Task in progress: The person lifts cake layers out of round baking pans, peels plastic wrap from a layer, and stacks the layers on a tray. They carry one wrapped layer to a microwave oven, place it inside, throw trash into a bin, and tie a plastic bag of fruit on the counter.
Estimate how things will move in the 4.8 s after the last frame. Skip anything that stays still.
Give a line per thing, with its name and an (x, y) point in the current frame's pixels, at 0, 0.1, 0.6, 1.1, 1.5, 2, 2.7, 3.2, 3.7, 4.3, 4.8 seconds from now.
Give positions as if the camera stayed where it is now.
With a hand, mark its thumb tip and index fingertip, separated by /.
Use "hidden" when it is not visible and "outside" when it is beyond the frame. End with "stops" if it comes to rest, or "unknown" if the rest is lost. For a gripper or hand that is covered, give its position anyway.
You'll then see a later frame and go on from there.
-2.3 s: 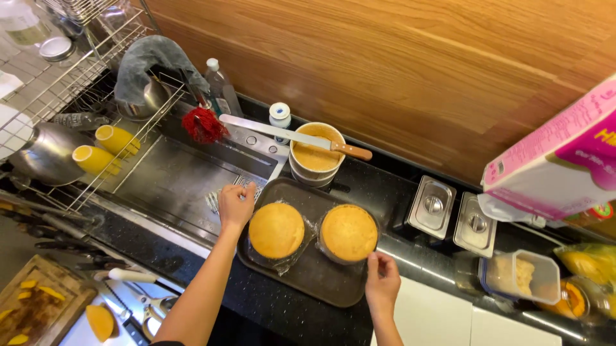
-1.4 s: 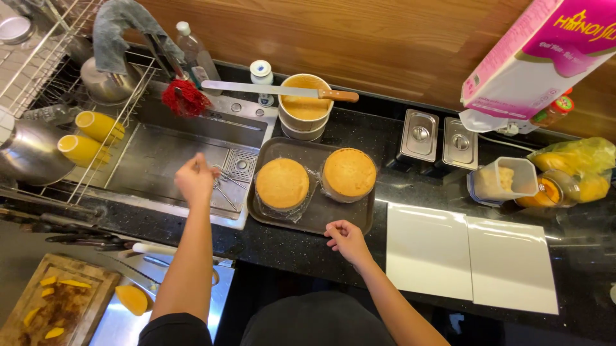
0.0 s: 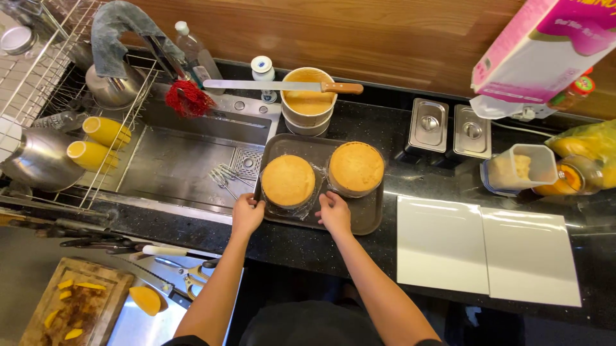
round cake layer on plastic wrap: (288, 182) (288, 183) (291, 186) (298, 189) (304, 196) (545, 320) outside outside outside outside outside
left hand: (262, 201)/(251, 194) (263, 202)/(254, 194) (256, 191)/(255, 192) (265, 182)/(265, 182) (263, 182)/(263, 181) (468, 258)/(466, 257) outside outside outside outside outside
right hand: (321, 195)/(326, 193) (319, 190)/(324, 189) (328, 182)/(329, 183) (335, 184)/(332, 184) (349, 195)/(345, 194) (574, 332)/(560, 324) outside outside outside outside outside

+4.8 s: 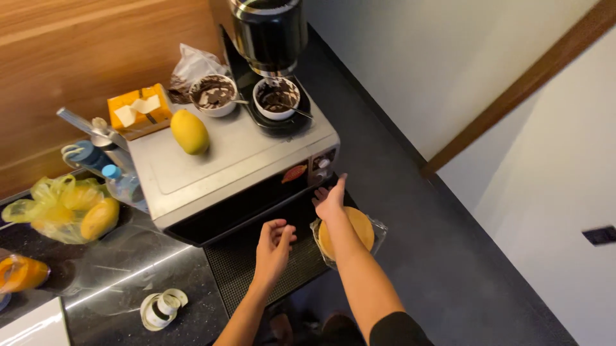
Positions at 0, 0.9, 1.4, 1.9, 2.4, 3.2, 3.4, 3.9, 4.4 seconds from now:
round cake layer on plastic wrap: (352, 234) (354, 230) (362, 224) (375, 201) (382, 240) (277, 209) (264, 211) hidden hidden
microwave door: (239, 205) (239, 205) (239, 205) (264, 207) (262, 233) (231, 293) stops
left hand: (288, 228)/(284, 223) (320, 230)/(315, 230) (333, 209)/(336, 213) (344, 180)/(342, 184) (344, 243)/(342, 249) (239, 209)/(228, 217) (225, 198)/(208, 199) (214, 204)/(206, 203) (232, 300)/(222, 313)
right hand: (346, 174)/(328, 184) (382, 203)/(392, 208) (392, 221)/(389, 224) (408, 204)/(403, 207) (413, 217)/(409, 221) (308, 198)/(302, 200) (287, 180)/(284, 186) (265, 185)/(265, 177) (316, 221)/(312, 223)

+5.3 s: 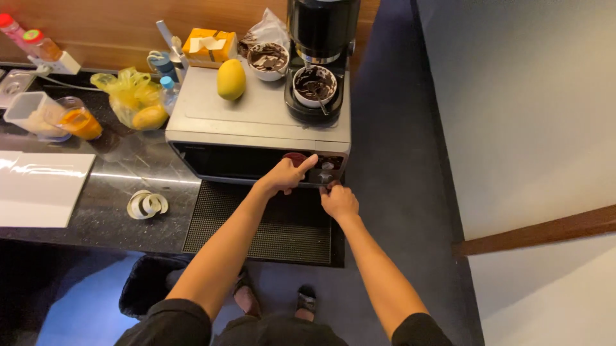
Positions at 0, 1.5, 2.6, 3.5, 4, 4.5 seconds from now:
microwave timer knob: (327, 185) (329, 173) (313, 190) stops
left hand: (316, 161)/(299, 181) (223, 223)/(229, 233) (188, 206)/(195, 219) (171, 258)/(174, 270) (194, 264)/(194, 275) (181, 266)/(182, 272)
right hand: (322, 187)/(330, 188) (326, 162)/(330, 170) (278, 245)/(276, 249) (261, 290)/(258, 293) (282, 322)/(279, 321) (283, 310)/(281, 309)

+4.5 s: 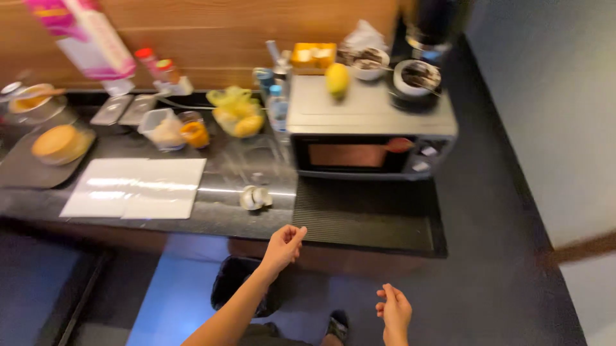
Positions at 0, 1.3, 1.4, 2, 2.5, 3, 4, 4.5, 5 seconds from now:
left hand: (303, 229)/(301, 237) (83, 248)/(96, 250) (84, 246)/(97, 248) (137, 221)/(154, 222) (206, 245)/(216, 249) (238, 248)/(246, 246) (222, 251)/(228, 248) (188, 195)/(197, 194) (152, 172)/(162, 177)
right hand: (387, 285)/(382, 286) (154, 222)/(157, 220) (149, 221)/(153, 219) (195, 225)/(195, 225) (208, 243)/(211, 241) (251, 252)/(249, 250) (250, 276)/(252, 274) (210, 201)/(208, 203) (212, 159)/(208, 164)

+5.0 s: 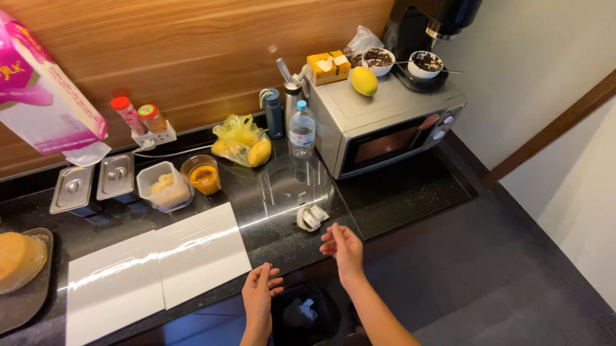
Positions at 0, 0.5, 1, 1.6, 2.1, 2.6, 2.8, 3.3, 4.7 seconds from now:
left hand: (268, 266)/(272, 266) (341, 214)/(343, 216) (377, 196)/(376, 200) (379, 153)/(365, 122) (378, 156)/(362, 122) (385, 158)/(370, 128) (385, 175)/(361, 147) (374, 190)/(344, 171) (335, 197)/(342, 193)
right hand: (335, 227)/(328, 232) (413, 175)/(405, 180) (448, 177)/(442, 182) (448, 165)/(441, 167) (444, 173)/(439, 175) (433, 112)/(434, 126) (427, 108)/(427, 122) (429, 103)/(430, 117) (397, 195)/(400, 205)

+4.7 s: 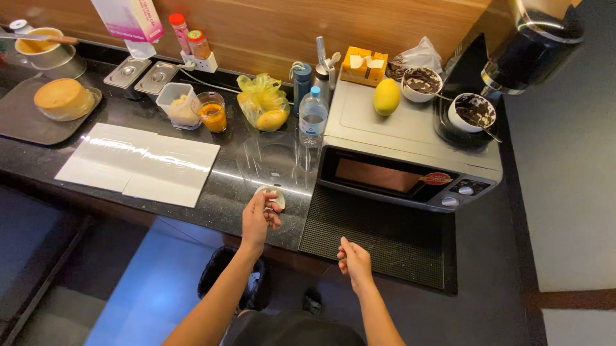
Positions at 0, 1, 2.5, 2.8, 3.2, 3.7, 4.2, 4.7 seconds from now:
yellow plastic bag of mangoes: (263, 103) (263, 103) (237, 98) (242, 99) (213, 64) (302, 57) (366, 68) (371, 80)
left hand: (260, 195)/(274, 197) (266, 209)/(273, 213) (211, 220)/(216, 219) unknown
right hand: (345, 238)/(342, 249) (347, 253)/(347, 256) (243, 108)/(268, 87) (267, 89)/(271, 94) (264, 48)/(255, 57) (345, 29)/(325, 34) (408, 41)/(389, 47) (410, 29)/(395, 40)

